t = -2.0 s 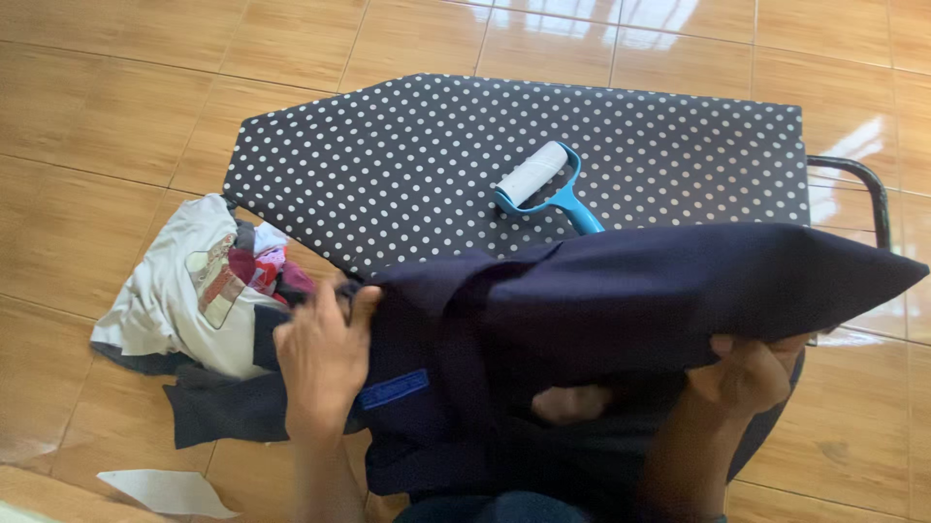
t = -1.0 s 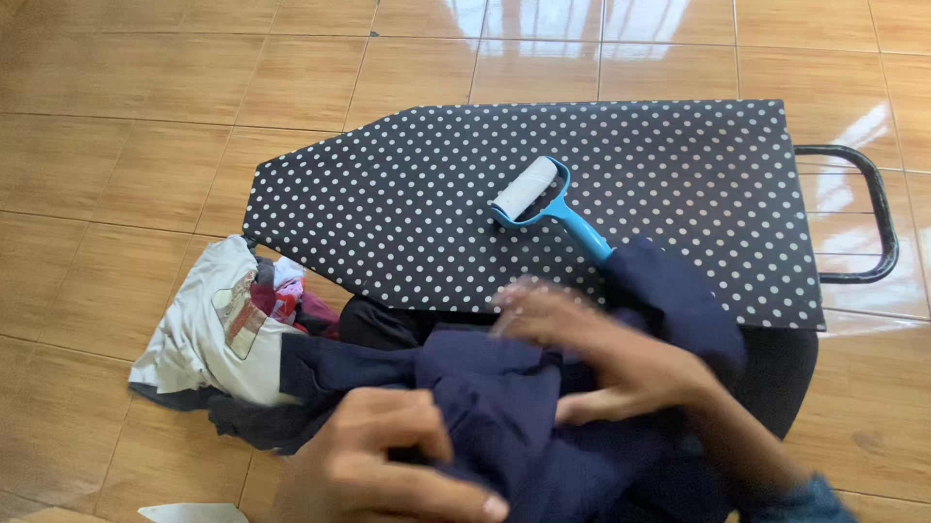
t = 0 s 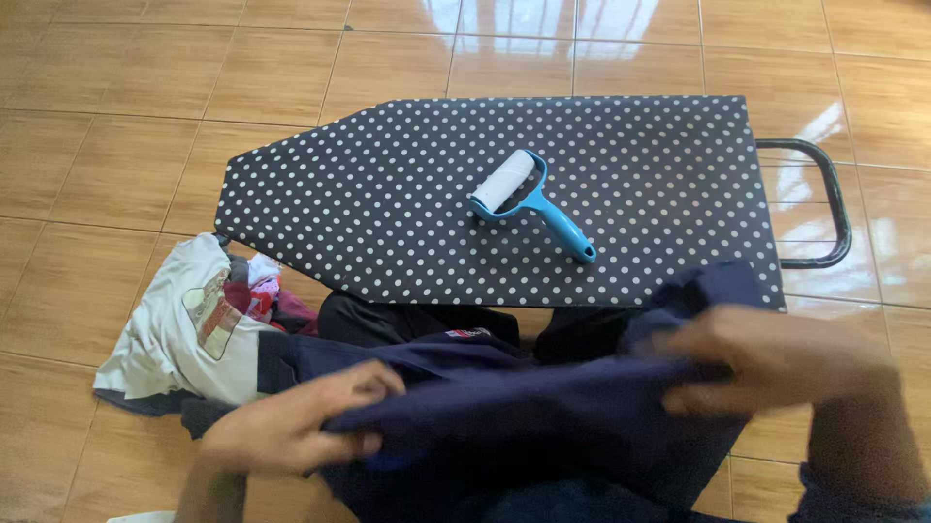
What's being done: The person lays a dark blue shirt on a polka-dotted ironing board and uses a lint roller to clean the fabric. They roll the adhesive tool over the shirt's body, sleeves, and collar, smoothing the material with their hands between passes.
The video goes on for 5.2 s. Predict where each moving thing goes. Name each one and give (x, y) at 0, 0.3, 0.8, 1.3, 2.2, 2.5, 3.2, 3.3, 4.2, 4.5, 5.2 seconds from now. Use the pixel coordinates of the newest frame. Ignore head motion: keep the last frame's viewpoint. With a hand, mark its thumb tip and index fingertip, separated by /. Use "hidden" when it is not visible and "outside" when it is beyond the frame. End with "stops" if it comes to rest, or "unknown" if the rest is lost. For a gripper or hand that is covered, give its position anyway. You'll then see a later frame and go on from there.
dark blue shirt: (524, 414) (510, 427) (536, 343) (538, 334) (545, 321) (540, 322) (540, 338) (539, 338) (544, 364) (548, 369) (556, 387)
left hand: (370, 451)/(374, 430) (323, 444)/(334, 410) (422, 256)/(398, 239) (423, 266)/(397, 245) (426, 238)/(403, 227) (428, 240)/(404, 232) (381, 207)/(364, 193) (378, 198)/(362, 182) (391, 254)/(394, 223) (367, 235)/(359, 216) (362, 231)/(354, 190)
right hand: (680, 414)/(674, 401) (737, 440)/(684, 415) (653, 264)/(664, 256) (653, 226)/(657, 210) (661, 209)/(673, 171) (661, 211)/(669, 176) (659, 226)/(675, 194) (659, 226)/(680, 191) (676, 242)/(733, 188) (686, 240)/(742, 199) (694, 245)/(741, 200)

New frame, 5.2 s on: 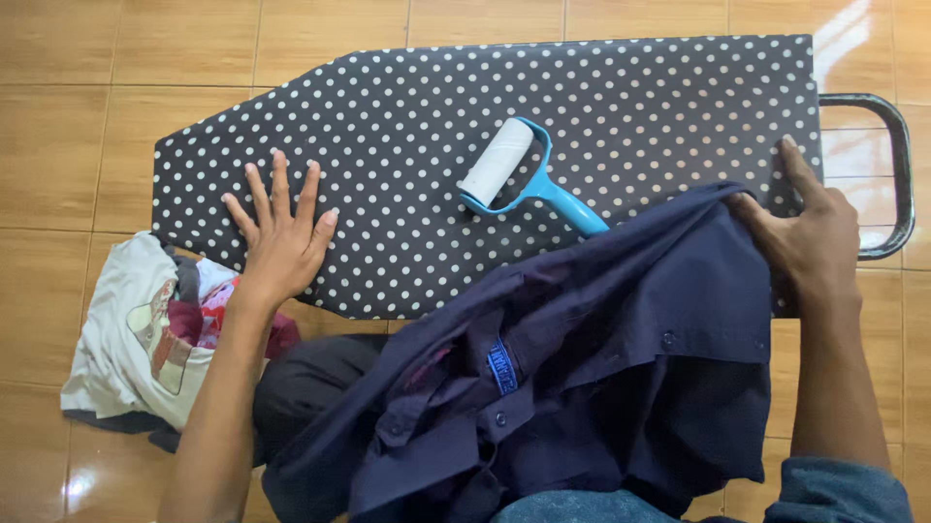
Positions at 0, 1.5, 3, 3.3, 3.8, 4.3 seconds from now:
dark blue shirt: (567, 363) (581, 356) (543, 296) (541, 302) (517, 297) (536, 299)
polka-dotted ironing board: (498, 177) (517, 186) (515, 234) stops
left hand: (332, 216)/(314, 165) (355, 127)/(348, 83) (433, 240)/(426, 233) (429, 222)/(417, 208) (342, 196)/(332, 181) (405, 228)/(370, 214)
right hand: (727, 203)/(788, 144) (763, 242)/(819, 178) (622, 255)/(632, 194) (647, 192)/(658, 154) (705, 223)/(699, 224) (762, 238)/(755, 226)

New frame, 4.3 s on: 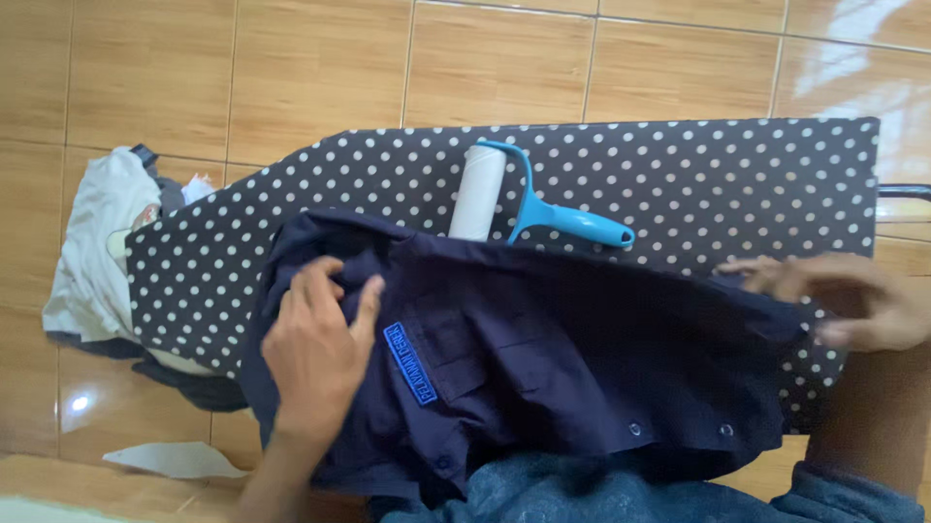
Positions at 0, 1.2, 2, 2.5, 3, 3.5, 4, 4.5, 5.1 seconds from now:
dark blue shirt: (516, 356) (503, 354) (507, 354) (511, 358) (513, 351) (510, 357) (500, 342) (497, 330) (505, 335)
blue lint roller: (527, 209) (527, 209) (527, 209) (527, 209) (527, 209) (527, 209) (532, 204) (746, 143) (742, 145)
left hand: (376, 286)/(336, 268) (399, 316)/(360, 243) (317, 310)/(301, 290) (314, 256)/(297, 229) (418, 287)/(370, 238) (405, 330)/(351, 252) (442, 323)/(409, 244) (435, 305)/(407, 215) (438, 310)/(409, 220)
right hand: (762, 292)/(757, 275) (744, 277)/(772, 269) (703, 234)/(708, 230) (702, 233)/(711, 230) (692, 236)/(710, 237) (664, 250)/(701, 230) (580, 233)/(597, 194) (761, 197)/(781, 190) (769, 200)/(790, 183)

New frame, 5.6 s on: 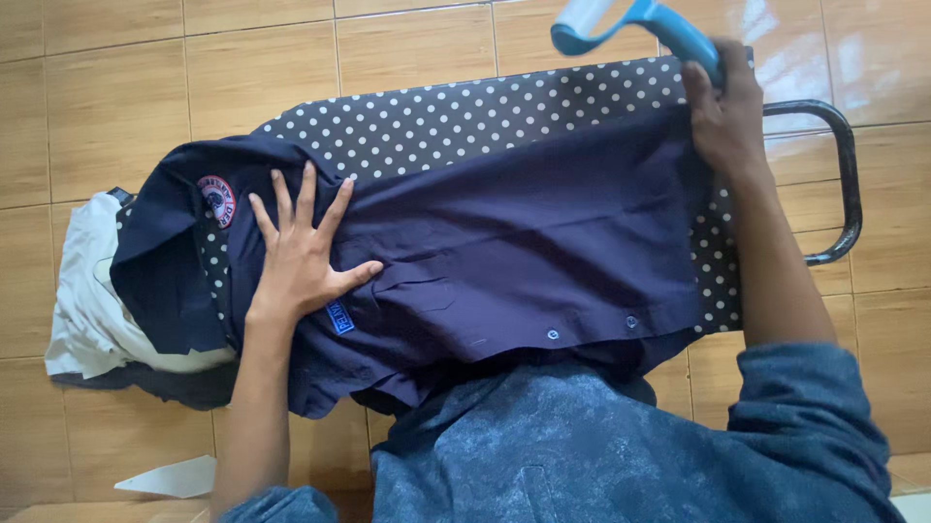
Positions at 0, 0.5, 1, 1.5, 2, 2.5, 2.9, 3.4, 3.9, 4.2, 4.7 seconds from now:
dark blue shirt: (451, 269) (447, 268) (461, 275) (461, 275) (463, 281) (465, 279) (466, 281) (460, 282) (470, 283) (477, 283) (456, 285)
blue lint roller: (642, 17) (636, 40) (517, 160) (504, 135) (464, 126) stops
left hand: (383, 271)/(350, 183) (383, 251)/(342, 178) (525, 244)/(526, 197) (497, 163)/(510, 114) (489, 171)/(484, 112) (488, 171)/(479, 109) (483, 169)/(477, 108) (540, 251)/(564, 200) (539, 242)/(561, 192) (537, 243)/(560, 193) (529, 263)/(548, 209)
right hand: (690, 66)/(701, 54) (683, 98)/(706, 77) (583, 221)/(584, 165) (715, 201)/(715, 173) (664, 264)/(681, 254) (762, 170)/(750, 148) (744, 258)/(767, 160) (713, 242)/(742, 155) (748, 288)/(767, 199) (761, 284)/(780, 191) (743, 281)/(735, 209)

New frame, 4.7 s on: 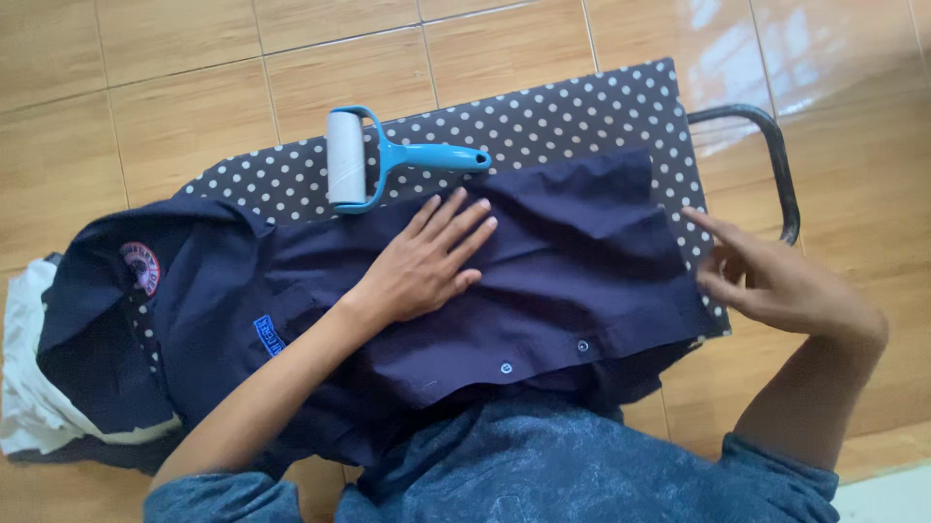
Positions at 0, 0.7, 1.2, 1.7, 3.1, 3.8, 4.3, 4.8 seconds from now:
dark blue shirt: (407, 308) (389, 297) (385, 295) (391, 299) (407, 289) stops
left hand: (481, 279)/(494, 223) (291, 276)/(239, 215) (299, 263)/(266, 186) (285, 246)/(270, 185) (186, 270)/(137, 262) (156, 371)/(148, 344) (240, 366)/(238, 355) (260, 351)/(238, 345)
right hand: (690, 279)/(677, 208) (554, 245)/(547, 172) (555, 239)/(555, 162) (563, 239)/(570, 164) (528, 236)/(543, 155) (517, 245)/(528, 170) stops

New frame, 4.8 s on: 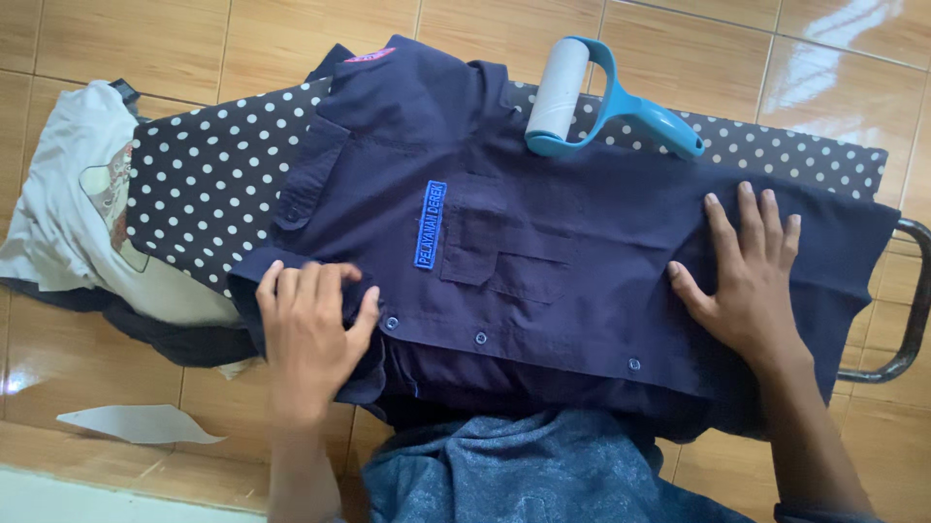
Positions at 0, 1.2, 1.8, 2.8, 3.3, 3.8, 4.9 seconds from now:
blue lint roller: (604, 103) (732, 197) (676, 225) (763, 235) (678, 212) (830, 223) (855, 268)
left hand: (374, 288)/(351, 273) (474, 296)/(442, 221) (475, 293)/(451, 230) (496, 280)/(462, 210) (576, 271)/(548, 188) (579, 269)/(550, 189) (593, 311)/(545, 184)
right hand: (669, 268)/(711, 198) (738, 212)/(757, 210) (689, 263)/(695, 230) (759, 237)/(783, 239) (683, 219)/(712, 226) (828, 230)/(847, 228) (859, 282)/(881, 274)

